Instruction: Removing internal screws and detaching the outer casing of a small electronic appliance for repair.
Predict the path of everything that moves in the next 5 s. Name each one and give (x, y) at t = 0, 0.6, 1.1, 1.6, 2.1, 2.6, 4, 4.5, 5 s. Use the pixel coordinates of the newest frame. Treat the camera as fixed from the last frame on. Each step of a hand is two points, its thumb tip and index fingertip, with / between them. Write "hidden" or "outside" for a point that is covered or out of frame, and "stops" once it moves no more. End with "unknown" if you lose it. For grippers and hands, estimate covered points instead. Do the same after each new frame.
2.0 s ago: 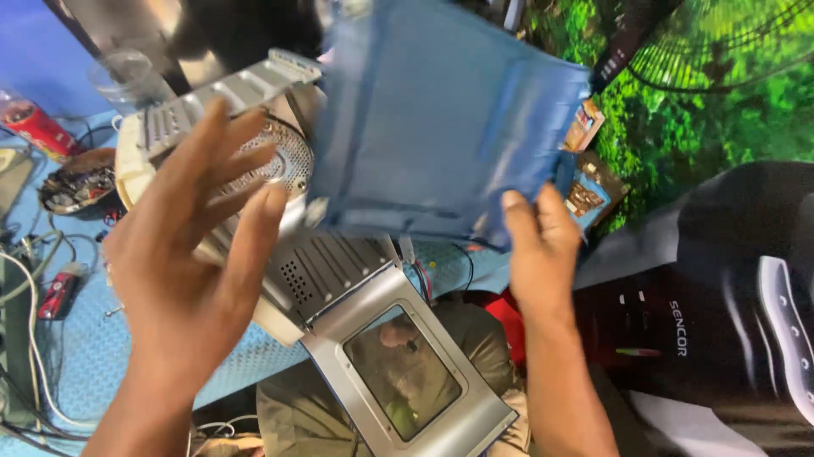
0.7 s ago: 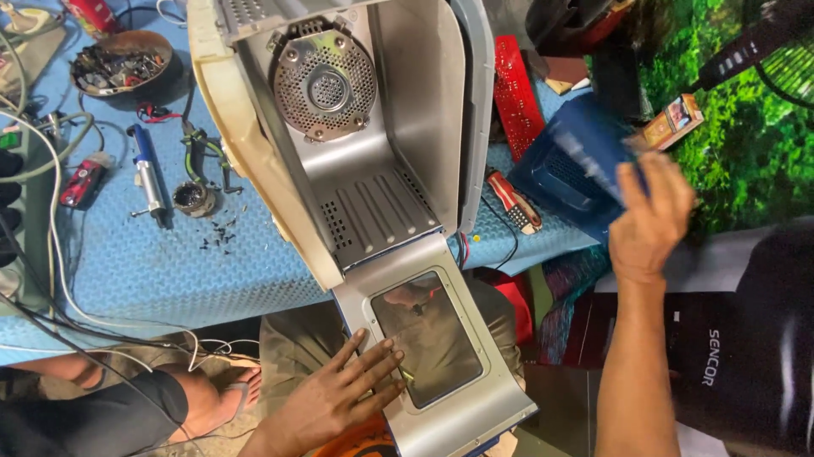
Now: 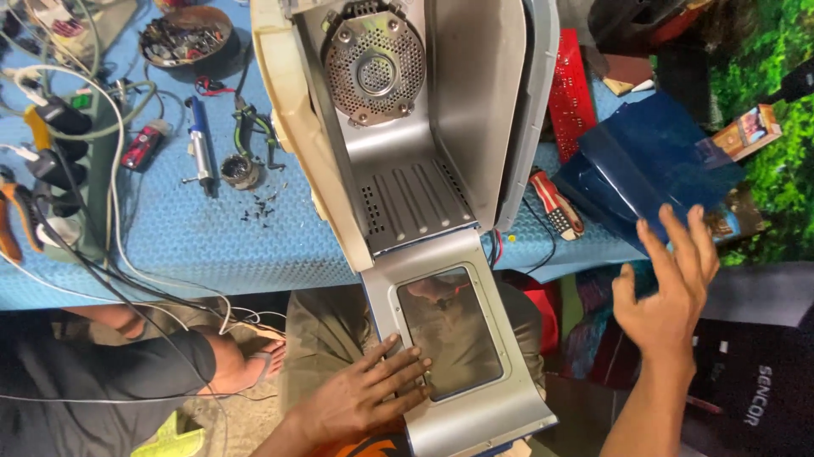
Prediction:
blue and cream air fryer oven: (401, 127) (401, 127) (401, 127) (395, 108) (350, 108) (320, 128) (329, 156) (347, 174) (349, 169)
left hand: (406, 408)/(429, 386) (321, 272)/(275, 233) (321, 124)/outside (306, 124)/outside (251, 199)/(132, 24) (220, 300)/(116, 146) (78, 111)/(95, 62) (117, 137)/(131, 83) (128, 265)/(171, 260)
right hand: (633, 264)/(638, 225) (585, 301)/(571, 291) (466, 118)/(488, 63) outside (377, 37)/(326, 31) (382, 130)/(333, 127) (409, 221)/(376, 194) (426, 248)/(397, 242) (417, 255)/(385, 239)

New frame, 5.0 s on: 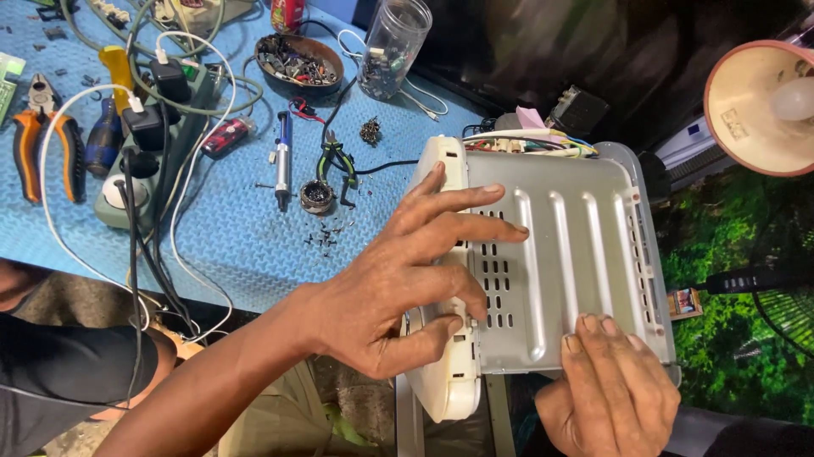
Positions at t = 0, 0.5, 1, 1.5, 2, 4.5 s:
blue and cream air fryer oven: (534, 273) (538, 271) (524, 268) (510, 270) (532, 295) (516, 274)
left hand: (453, 321)/(475, 324) (460, 329)/(486, 316) (478, 410)/(488, 289) (470, 412)/(477, 287) (456, 456)/(473, 321) (461, 229)/(461, 137)
right hand: (591, 362)/(566, 341) (583, 361)/(568, 341) (546, 371)/(565, 335) (550, 354)/(517, 337) (530, 402)/(521, 364) (603, 373)/(690, 370)

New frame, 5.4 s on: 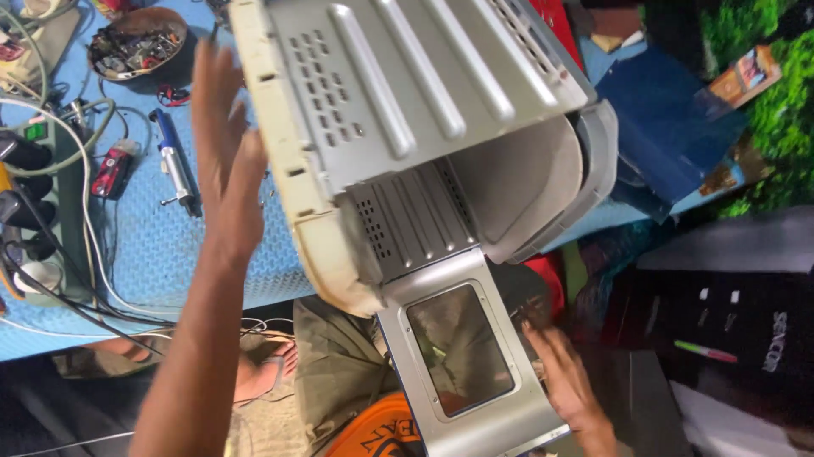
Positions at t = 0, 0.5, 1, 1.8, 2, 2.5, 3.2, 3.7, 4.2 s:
blue and cream air fryer oven: (426, 146) (426, 146) (426, 146) (420, 163) (418, 151) (429, 152) (449, 139) (433, 122) (384, 106)
left hand: (250, 142)/(202, 52) (387, 372)/(373, 338) (402, 398)/(360, 367) (367, 334)/(238, 219) (364, 343)/(254, 241) (335, 366)/(278, 216) (220, 162)/(240, 105) (239, 139)/(242, 95) (247, 182)/(224, 153)
right hand: (542, 362)/(526, 326) (487, 375)/(515, 332) (538, 391)/(552, 335) (503, 242)/(562, 175) (504, 249)/(558, 187) (512, 253)/(536, 220) (514, 259)/(571, 228) (571, 207)/(621, 139) (570, 137)/(543, 116)

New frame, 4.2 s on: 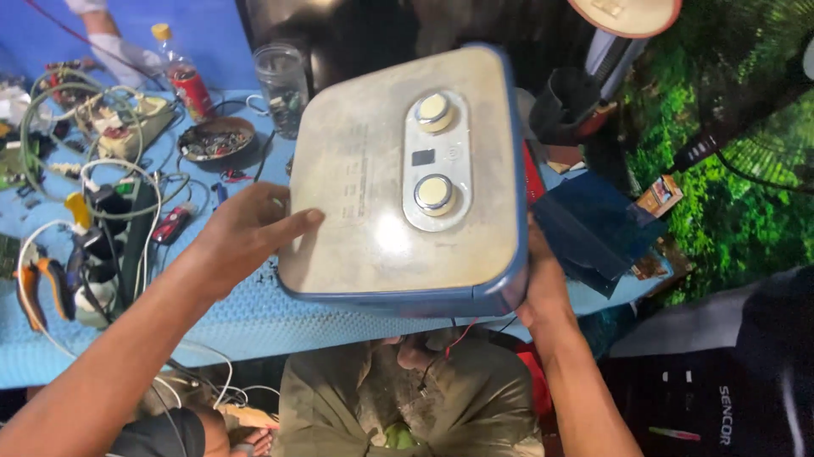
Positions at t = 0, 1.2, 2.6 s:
blue and cream air fryer oven: (407, 184) (404, 222) (386, 147)
left hand: (324, 214)/(301, 202) (293, 185)/(294, 156) (304, 56)/(296, 82)
right hand: (523, 212)/(509, 201) (480, 249)/(476, 260) (514, 169)/(486, 202)

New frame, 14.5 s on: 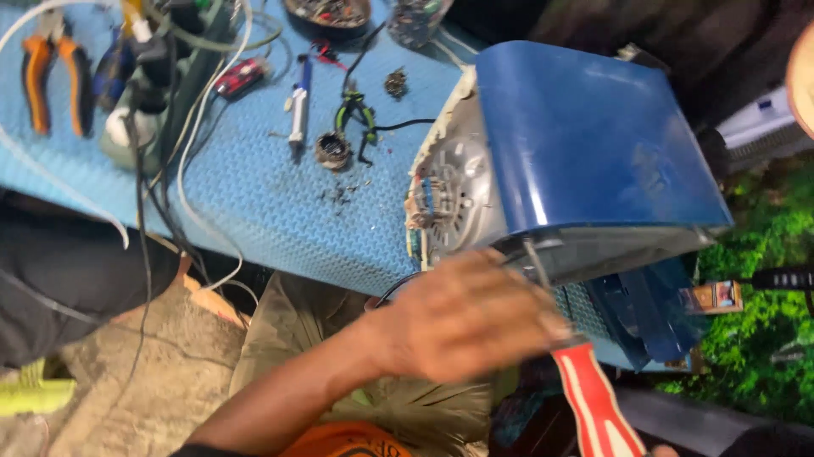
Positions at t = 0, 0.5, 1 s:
blue and cream air fryer oven: (560, 159) (637, 193) (645, 191)
red and white screwdriver: hidden (557, 390) (524, 384)
left hand: (542, 334)/(558, 322) (525, 253)/(554, 245) (538, 252)/(547, 251)

